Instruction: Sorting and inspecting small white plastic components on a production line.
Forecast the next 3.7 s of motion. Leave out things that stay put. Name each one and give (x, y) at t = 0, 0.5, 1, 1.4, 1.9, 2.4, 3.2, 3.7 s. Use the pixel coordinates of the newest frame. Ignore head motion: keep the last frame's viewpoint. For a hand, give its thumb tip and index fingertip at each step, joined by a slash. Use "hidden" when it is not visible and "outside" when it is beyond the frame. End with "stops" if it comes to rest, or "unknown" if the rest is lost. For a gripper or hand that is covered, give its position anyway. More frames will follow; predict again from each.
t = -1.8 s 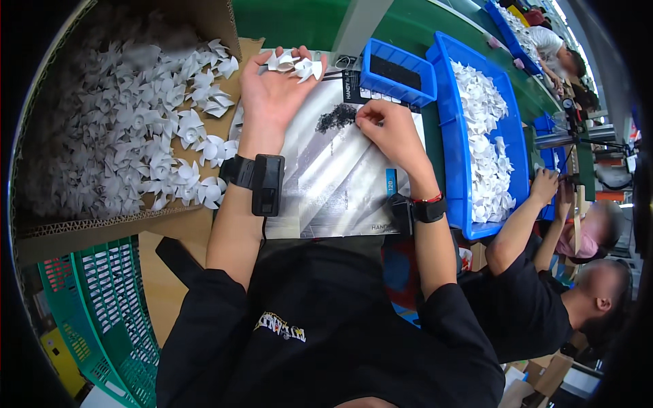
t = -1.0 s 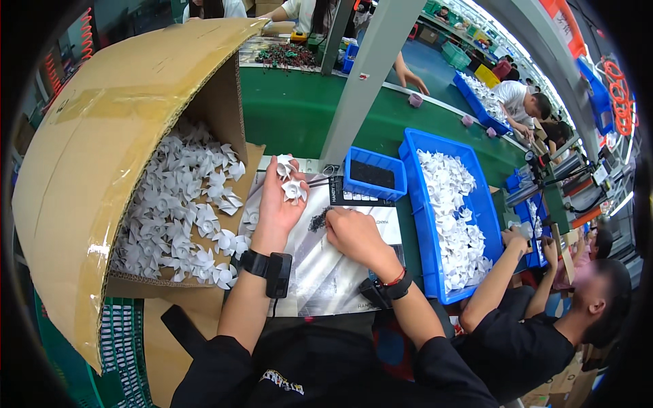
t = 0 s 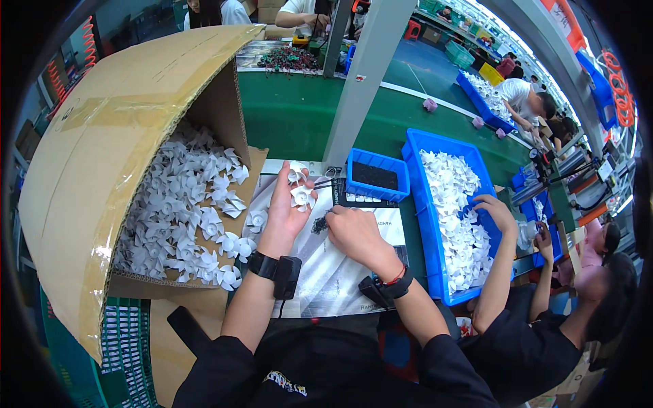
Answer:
white plastic fan blade: (297, 172) (302, 173) (329, 184) (344, 199) (350, 186) (351, 186) (474, 215) hidden
white plastic fan blade: (302, 196) (304, 200) (315, 207) (324, 214) (337, 222) (340, 225) (303, 192) (311, 192)
left hand: (288, 161)/(301, 169) (292, 162)/(305, 168) (340, 182)/(343, 177) (355, 199)/(358, 188) (351, 186)/(355, 174) (355, 193)/(354, 176) (306, 174)/(308, 159) (314, 172)/(316, 158)
right hand: (338, 227)/(340, 224) (335, 232)/(339, 229) (351, 209)/(352, 207) (359, 203)/(361, 203) (358, 194)/(359, 190) (359, 194)/(359, 190) (354, 217)/(352, 218) (340, 229)/(339, 227)

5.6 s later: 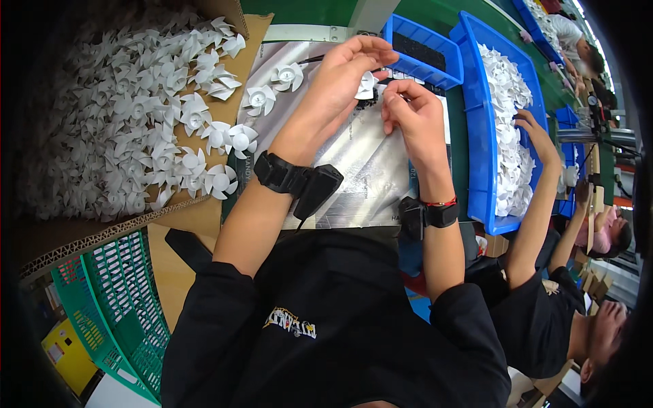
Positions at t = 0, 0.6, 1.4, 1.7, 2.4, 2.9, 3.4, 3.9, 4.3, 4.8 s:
white plastic fan blade: (365, 86) (378, 94) (330, 94) (376, 95) (477, 111) (527, 128) stops
white plastic fan blade: (287, 76) (287, 76) (287, 76) (287, 76) (280, 74) (275, 72) (269, 68) (273, 78) (274, 76) (265, 63)
left hand: (380, 55)/(392, 45) (394, 68)/(409, 61) (371, 69)/(379, 63) (363, 70)/(374, 67) (333, 88)/(335, 60) (269, 103)/(279, 72) (262, 98)/(273, 65) (266, 97)/(274, 76) (270, 97)/(276, 75) (270, 82)/(270, 64)
right hand: (386, 96)/(383, 96) (386, 90)/(385, 87) (370, 95)/(376, 94) (369, 100)/(375, 100) (448, 110)/(435, 92) (412, 153)/(406, 147) (412, 157)/(410, 150) (410, 158)/(407, 152) stops

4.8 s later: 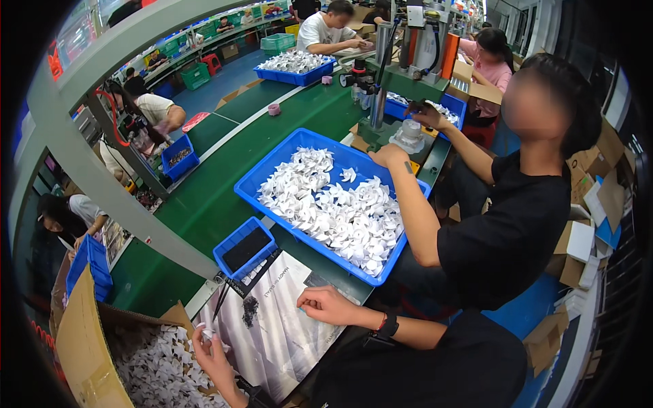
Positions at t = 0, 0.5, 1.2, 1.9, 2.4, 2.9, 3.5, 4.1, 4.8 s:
white plastic fan blade: (205, 333) (196, 305) (217, 326) (214, 326) (213, 324) (204, 310) (208, 304) (189, 293) (202, 294)
white plastic fan blade: hidden (209, 321) (231, 341) (227, 347) (229, 343) (217, 331) (223, 327) (204, 316) (216, 317)
left hand: (217, 338)/(208, 329) (189, 313)/(189, 296) (213, 330)/(205, 318) (217, 339)/(210, 321) (213, 332)/(205, 317) (203, 320)/(195, 306) (210, 313)/(200, 301) (190, 301)/(184, 291) (203, 298)/(198, 293)
right hand: (308, 307)/(303, 304) (306, 308)/(301, 306) (340, 303)/(336, 300) unknown

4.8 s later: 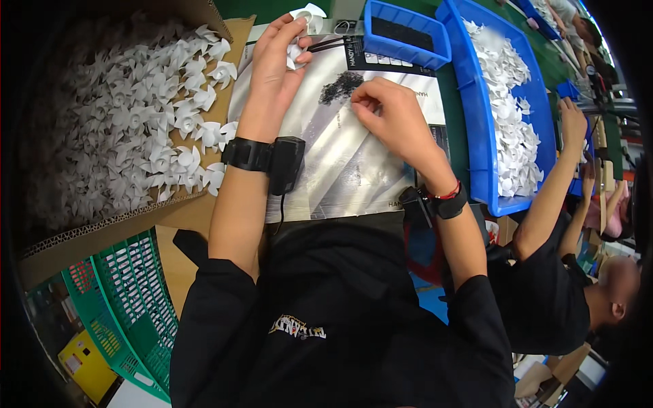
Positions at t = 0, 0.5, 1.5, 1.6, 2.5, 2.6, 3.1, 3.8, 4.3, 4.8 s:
white plastic fan blade: (309, 17) (322, 23) (345, 36) (349, 38) hidden hidden hidden hidden hidden hidden
white plastic fan blade: (294, 55) (304, 58) hidden hidden (296, 38) (299, 35) (313, 42) (347, 59) (353, 49) (561, 65)
left hand: (305, 22)/(299, 16) (325, 26)/(318, 15) (351, 43)/(344, 36) (353, 46)/(345, 38) (282, 24)/(293, 5) (291, 14)/(295, 6) (310, 20)/(307, 16) (345, 39)/(363, 23) (355, 47)/(376, 37) (325, 27)/(331, 10)
right hand: (362, 104)/(363, 100) (354, 90)/(352, 85) (363, 47)/(364, 43) (366, 49)/(366, 45) (377, 74)/(373, 76) (366, 87)/(365, 86) (358, 94)/(359, 88) (354, 57)/(354, 55) (357, 64)/(356, 62) (493, 62)/(481, 32)

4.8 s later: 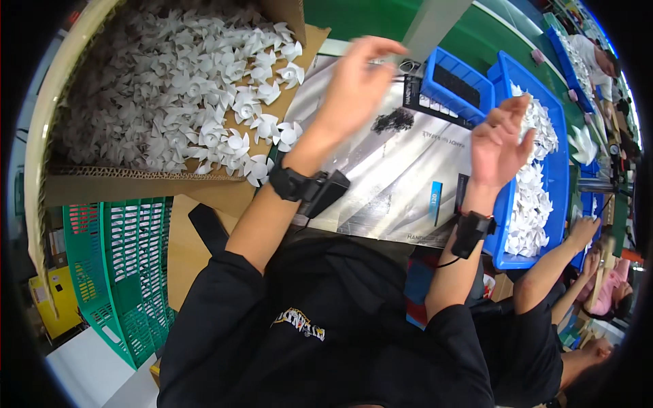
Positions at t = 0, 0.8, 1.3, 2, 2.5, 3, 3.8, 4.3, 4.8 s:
white plastic fan blade: hidden hidden hidden hidden hidden hidden (248, 22) (420, 86) (420, 95)
handful of white plastic fan blades: hidden hidden hidden hidden hidden (250, 1) (258, 35) (410, 120) (398, 108)
left hand: (394, 65)/(402, 50) (276, 45)/(263, 32) (280, 41)/(263, 32) (285, 52)/(270, 40) (290, 32)/(274, 18) (273, 8)/outside (226, 3)/(235, 9) (427, 100)/(435, 73) (410, 110)/(428, 78)
right hand: (526, 131)/(522, 102) (439, 101)/(437, 94) (585, 234)/(606, 220) unknown

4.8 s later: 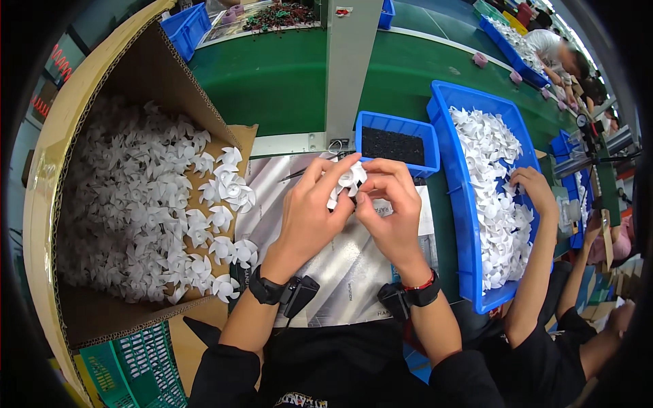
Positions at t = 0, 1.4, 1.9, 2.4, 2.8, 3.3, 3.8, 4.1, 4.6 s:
handful of white plastic fan blades: (334, 198) (330, 199) (328, 198) (301, 178) (310, 182) (310, 185) (322, 186) (307, 189) (298, 186)
left hand: (347, 195)/(356, 155) (349, 199)/(358, 163) (347, 197)/(348, 153) (298, 149)/(307, 135) (301, 147)/(331, 152) (308, 149)/(338, 153) (301, 151)/(323, 157) (296, 155)/(314, 162) (285, 153)/(306, 153)
right hand: (364, 193)/(367, 185) (364, 188)/(364, 181) (371, 190)/(371, 183) (348, 213)/(348, 211) (350, 219)/(351, 216) (349, 219)/(351, 215) (349, 220)/(348, 213) (342, 219)/(344, 214) (342, 223)/(345, 217)

